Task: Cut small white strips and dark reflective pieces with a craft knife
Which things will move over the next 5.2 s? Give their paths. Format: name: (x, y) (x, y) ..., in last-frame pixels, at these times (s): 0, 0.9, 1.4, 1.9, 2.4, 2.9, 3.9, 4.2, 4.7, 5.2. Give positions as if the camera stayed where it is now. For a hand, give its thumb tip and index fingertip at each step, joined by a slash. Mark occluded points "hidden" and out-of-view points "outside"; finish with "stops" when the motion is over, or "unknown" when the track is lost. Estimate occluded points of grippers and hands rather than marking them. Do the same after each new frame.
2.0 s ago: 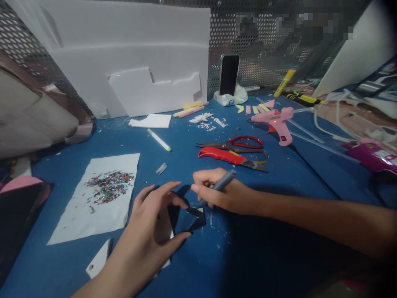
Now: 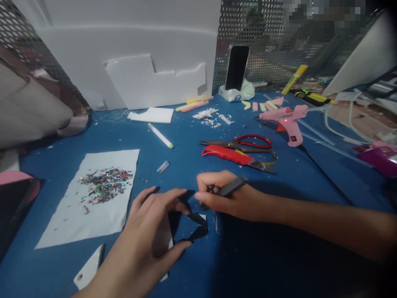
right hand: (196, 198)/(216, 206) (196, 201)/(215, 206) (195, 199)/(215, 208) (195, 198)/(217, 207) (196, 195)/(218, 206) (196, 196)/(218, 205) (196, 193)/(216, 204) (196, 189)/(215, 204) stops

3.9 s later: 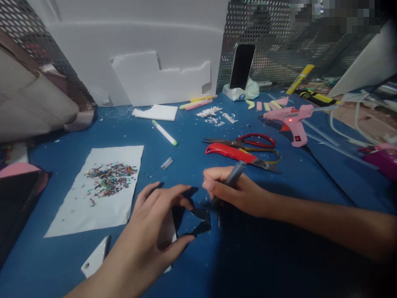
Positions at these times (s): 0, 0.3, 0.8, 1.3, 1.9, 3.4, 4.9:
grey pen-shaped craft tool: (228, 183) (228, 183) (228, 183) (228, 183) (228, 183) (237, 192) (232, 195)
right hand: (200, 188)/(219, 200) (201, 185)/(219, 200) (202, 184)/(220, 201) (202, 183)/(220, 199) (202, 182)/(220, 199) (206, 194)/(226, 205) (201, 200)/(224, 207)

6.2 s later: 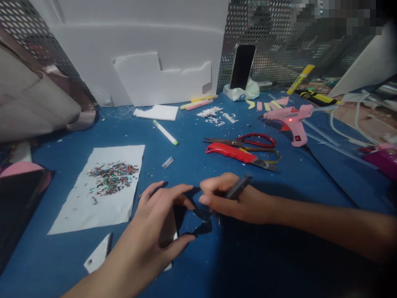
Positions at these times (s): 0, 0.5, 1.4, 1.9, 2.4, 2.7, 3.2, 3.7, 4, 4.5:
grey pen-shaped craft tool: (231, 195) (231, 190) (232, 189) (232, 187) (230, 187) (230, 187) (230, 187) (237, 185) (234, 194) (229, 195)
right hand: (200, 198)/(220, 206) (199, 198)/(219, 206) (199, 197)/(220, 206) (198, 195)/(219, 207) (198, 195)/(219, 205) (199, 194)/(220, 205) (199, 193)/(219, 206) (205, 187)/(223, 206) (200, 203)/(218, 205) (198, 205)/(217, 208)

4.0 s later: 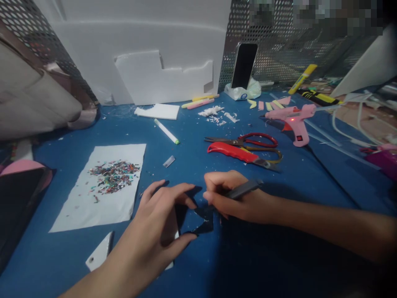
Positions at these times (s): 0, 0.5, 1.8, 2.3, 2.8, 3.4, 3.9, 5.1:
grey pen-shaped craft tool: (236, 194) (231, 195) (230, 193) (239, 179) (238, 182) (249, 158) stops
black V-shaped piece: (207, 220) (207, 221) (207, 221) (203, 213) (200, 209) (183, 195) (192, 188) (192, 189)
small white strip: hidden hidden hidden hidden hidden (172, 216) (172, 216) (199, 240)
left hand: (189, 226)/(193, 189) (188, 227)/(192, 189) (190, 227)/(193, 189) (187, 223)/(188, 185) (187, 220)/(186, 182) (176, 199)/(190, 154) (185, 183)/(211, 151) (202, 256)/(198, 227)
right hand: (202, 202)/(220, 204) (200, 204)/(219, 208) (201, 206)/(222, 209) (213, 174)/(224, 197) (213, 172)/(225, 194) (233, 144)/(234, 166) (239, 138)/(236, 157) (239, 140)/(235, 159)

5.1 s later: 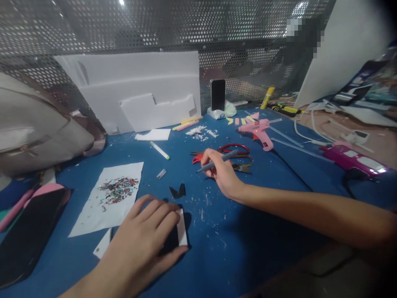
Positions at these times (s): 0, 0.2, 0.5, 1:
grey pen-shaped craft tool: (217, 161) (219, 163) (214, 178) (211, 179)
left hand: (185, 242)/(181, 219) (192, 243)/(184, 221) (181, 238)/(192, 229) (166, 242)/(185, 246)
right hand: (208, 151)/(206, 165) (206, 154)/(203, 169) (194, 172)/(192, 178) (191, 176)/(189, 181)

